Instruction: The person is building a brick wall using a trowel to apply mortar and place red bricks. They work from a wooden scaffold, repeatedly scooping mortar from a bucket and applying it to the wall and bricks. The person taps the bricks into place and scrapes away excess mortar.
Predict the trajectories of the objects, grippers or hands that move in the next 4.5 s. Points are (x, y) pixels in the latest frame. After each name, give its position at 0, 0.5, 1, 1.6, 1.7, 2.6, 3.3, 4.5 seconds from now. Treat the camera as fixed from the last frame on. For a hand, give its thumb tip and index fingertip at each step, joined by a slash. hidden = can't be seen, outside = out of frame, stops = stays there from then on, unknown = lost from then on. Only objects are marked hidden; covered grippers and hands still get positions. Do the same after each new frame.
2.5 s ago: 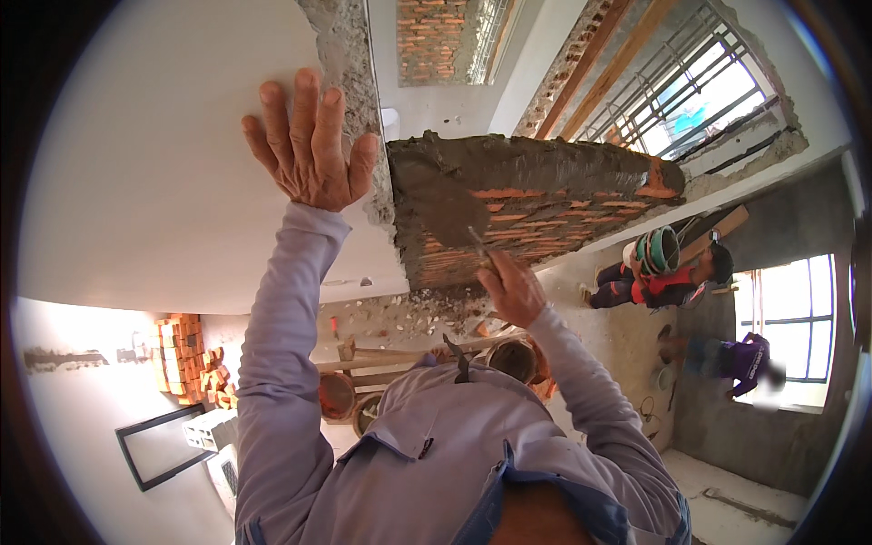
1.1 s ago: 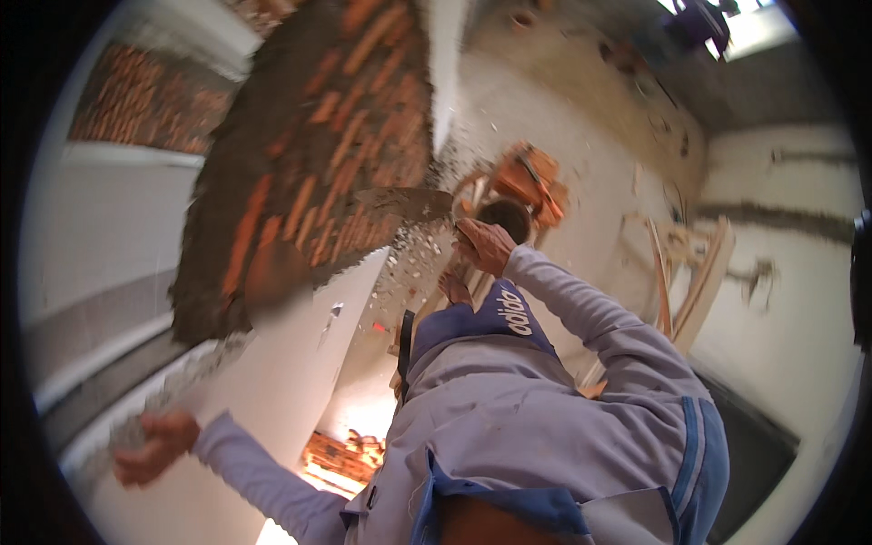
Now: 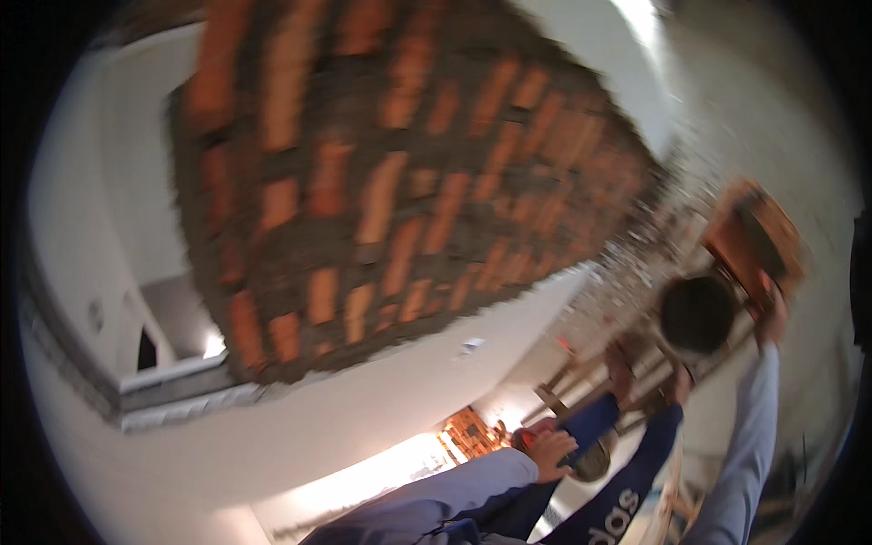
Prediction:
steel trowel with wooden handle: (758, 248) (740, 234) (798, 303) (784, 307) (791, 298) (666, 367) (177, 345) (597, 450)
red clay brick: (736, 248) (736, 248) (736, 248) (733, 242) (732, 242) (605, 362) (262, 453) (232, 326)
hammer with orange handle: hidden (734, 273) (770, 330) (762, 303) stops
left hand: (565, 468)/(575, 444) (564, 465)/(572, 444) (599, 409)/(607, 385) (725, 222)/(711, 218) (719, 221)/(703, 214) (554, 368)/(570, 350) (291, 476)/(232, 395) (255, 337)/(225, 285)
right hand: (773, 290)/(764, 277) (732, 306)/(741, 289) (754, 355)/(763, 343) (747, 340)/(757, 332) (754, 336)/(766, 328) (663, 388)/(665, 348) (270, 466)/(285, 419) (580, 510)/(604, 498)

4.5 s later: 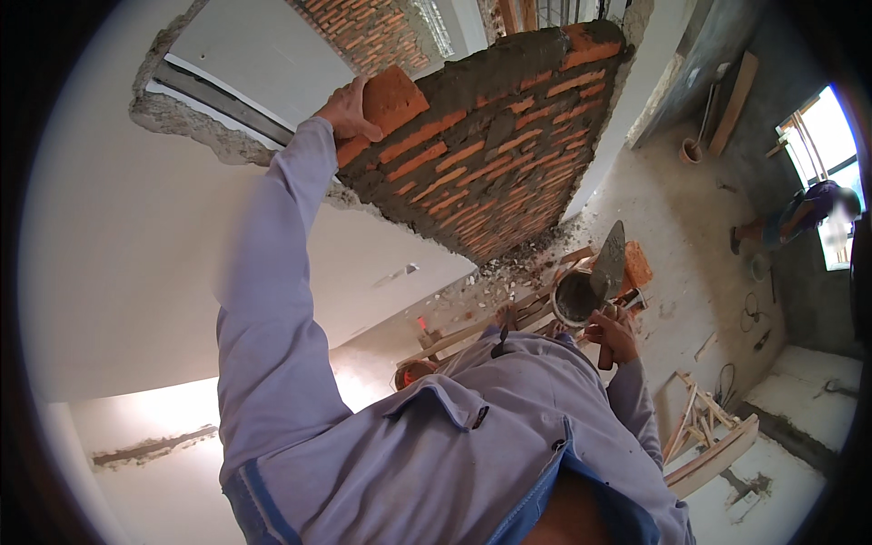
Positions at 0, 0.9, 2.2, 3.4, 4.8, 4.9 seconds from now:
steel trowel with wooden handle: (609, 270) (430, 93) (358, 88) (439, 64) (370, 59) (376, 71)
left hand: (374, 136)/(363, 80) (356, 174)/(334, 144) (352, 159)/(336, 137) (363, 134)/(347, 125) (390, 123)/(382, 106) (392, 123)/(383, 108)
right hand: (595, 310)/(599, 311) (497, 153)/(495, 125) (416, 105)/(418, 92) (509, 102)/(510, 84) (405, 31)/(408, 32) (397, 49)/(395, 44)

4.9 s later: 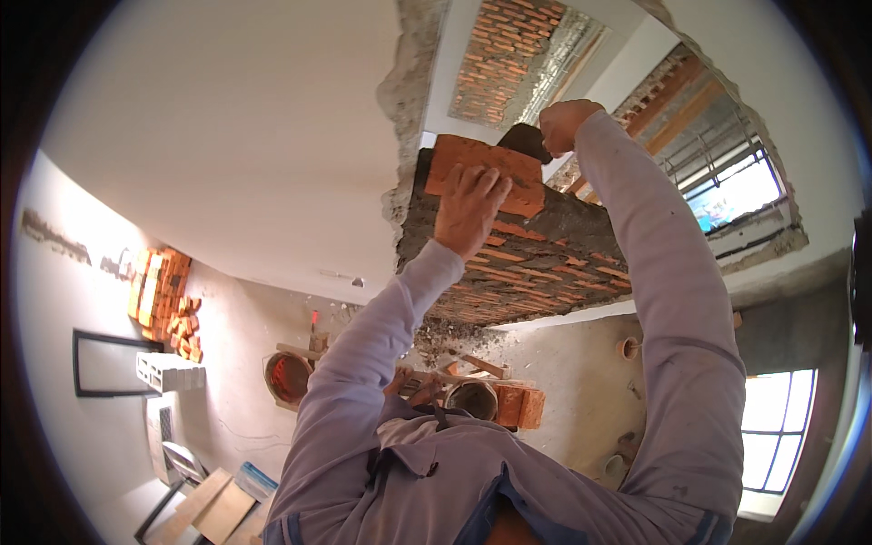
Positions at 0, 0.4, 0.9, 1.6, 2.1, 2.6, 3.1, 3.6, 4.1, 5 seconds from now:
steel trowel with wooden handle: (526, 143) (480, 126) (484, 114) (503, 150) (659, 284) (529, 469) (538, 390) (550, 394) (574, 413) (622, 406)
red clay brick: (485, 174) (486, 173) (484, 173) (476, 180) (471, 162) stops
red clay brick: (531, 409) (531, 409) (531, 409) (531, 409) (531, 409) (531, 409) (527, 404) (528, 405) (539, 417) (550, 402)
left hand: (499, 198)/(505, 180) (497, 198)/(505, 178) (497, 214)/(503, 179) (443, 223)/(454, 178) (428, 278)/(437, 241) (369, 377)/(369, 370) (370, 428)/(378, 410) (381, 414)/(379, 393) (521, 432)/(514, 397) (545, 383)/(550, 382)
right hand: (561, 150)/(560, 141) (523, 137)/(528, 129) (539, 128)/(537, 120) (544, 208)/(548, 197) (627, 325)/(639, 320) (492, 480)/(495, 483) (517, 415)/(536, 409) (522, 414)/(531, 411) (538, 437)/(530, 416) (582, 410)/(577, 399)

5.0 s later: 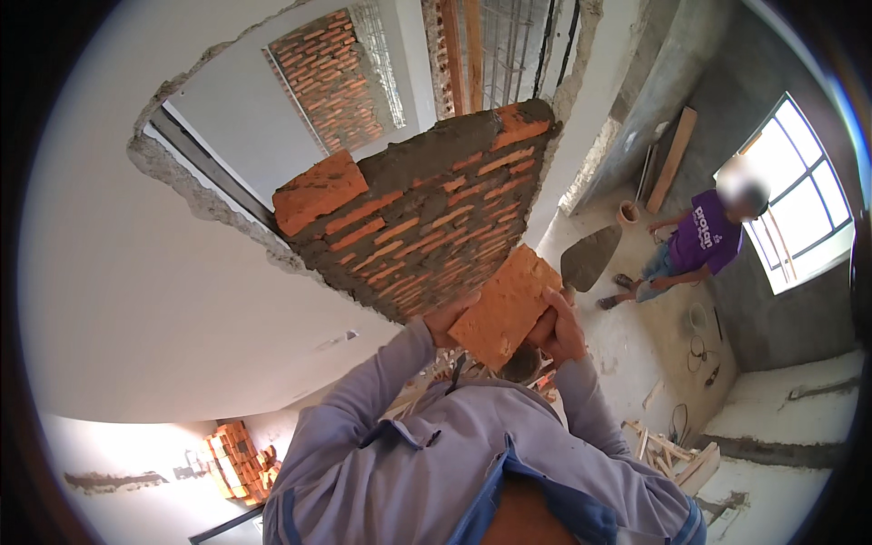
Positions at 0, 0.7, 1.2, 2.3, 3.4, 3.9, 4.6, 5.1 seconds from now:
steel trowel with wooden handle: (587, 260) (586, 241) (581, 343) (477, 142) (404, 93) (406, 70) (418, 106) (419, 107)
red clay brick: (507, 307) (457, 173) (421, 139) (407, 142) (399, 146) stops
left hand: (478, 295)/(501, 291) (445, 202)/(457, 144) (405, 155)/(419, 111) (379, 181)/(367, 130) (397, 177)/(381, 150) (384, 169)/(369, 126) (392, 177)/(383, 139) (395, 177)/(384, 137)
right hand: (549, 293)/(542, 287) (547, 281)/(542, 283) (546, 369)/(544, 373) (499, 233)/(508, 216) (441, 141)/(440, 120) (430, 110)/(435, 93) (453, 129)/(453, 110) (452, 138)/(448, 119)

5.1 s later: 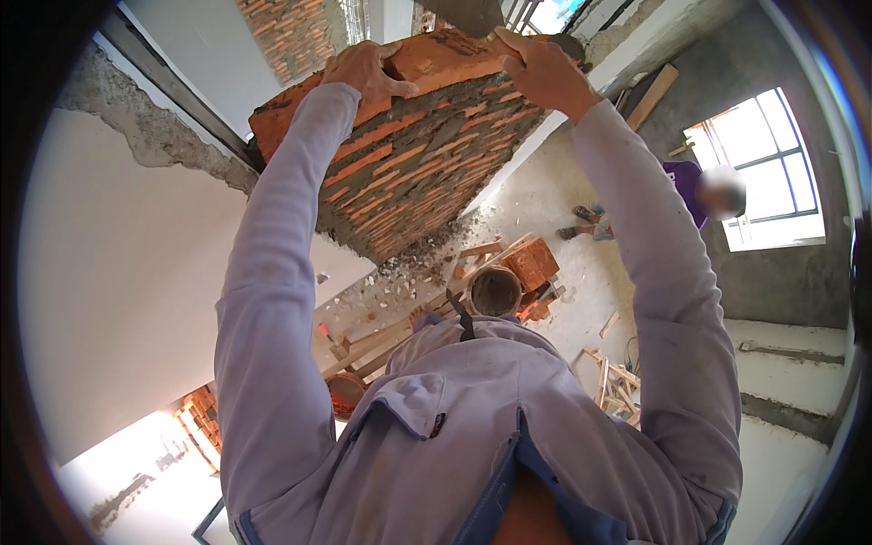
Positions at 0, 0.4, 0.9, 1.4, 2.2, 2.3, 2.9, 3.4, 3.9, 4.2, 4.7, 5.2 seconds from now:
steel trowel with wooden handle: (466, 14) (454, 17) (439, 22) (531, 126) (422, 131) (402, 139) (415, 167) (414, 60) (442, 1) (428, 29) (332, 60) (311, 31)
left hand: (412, 93)/(395, 44) (385, 48)/(383, 28) (414, 85)/(393, 51) (404, 81)/(404, 58) (402, 64)/(409, 52) (394, 46)/(402, 42) (125, 252)/(190, 107) (333, 306)/(354, 304) (134, 187)/(78, 169) (167, 194)/(100, 171) unknown
right hand: (507, 59)/(498, 35) (515, 29)/outside (487, 57)/(478, 28) (459, 176)/(469, 166) (347, 194)/(361, 182) (328, 207)/(343, 192) (443, 249)/(421, 247) (404, 150)/(419, 147) outside (447, 18)/(452, 13) (361, 28)/(377, 26) outside/(405, 8)

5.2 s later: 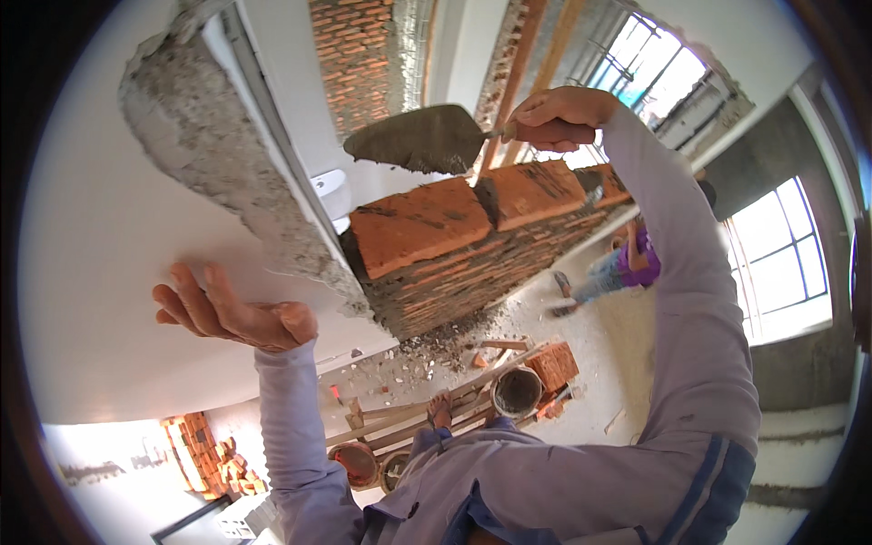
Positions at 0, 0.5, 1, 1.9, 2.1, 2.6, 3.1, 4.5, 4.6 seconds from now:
steel trowel with wooden handle: (425, 140) (541, 172) (504, 211) (447, 295) (478, 246) (595, 319) (546, 400) (505, 393) (506, 394)
left hand: (287, 319)/(203, 261) (283, 304)/(206, 236) (284, 298)/(216, 229) (297, 282)/(233, 212) (283, 290)/(222, 218) (289, 289)/(209, 238) (451, 446)/(443, 433) (454, 460)/(447, 445) (454, 459)/(447, 444)
right hand: (521, 121)/(515, 143) (588, 235)/(581, 228) (559, 243)/(563, 251) (522, 323)/(517, 302) (538, 274)/(530, 255) (609, 361)/(612, 357) (556, 426)/(557, 421) (495, 409)/(497, 409) (495, 412)/(498, 412)

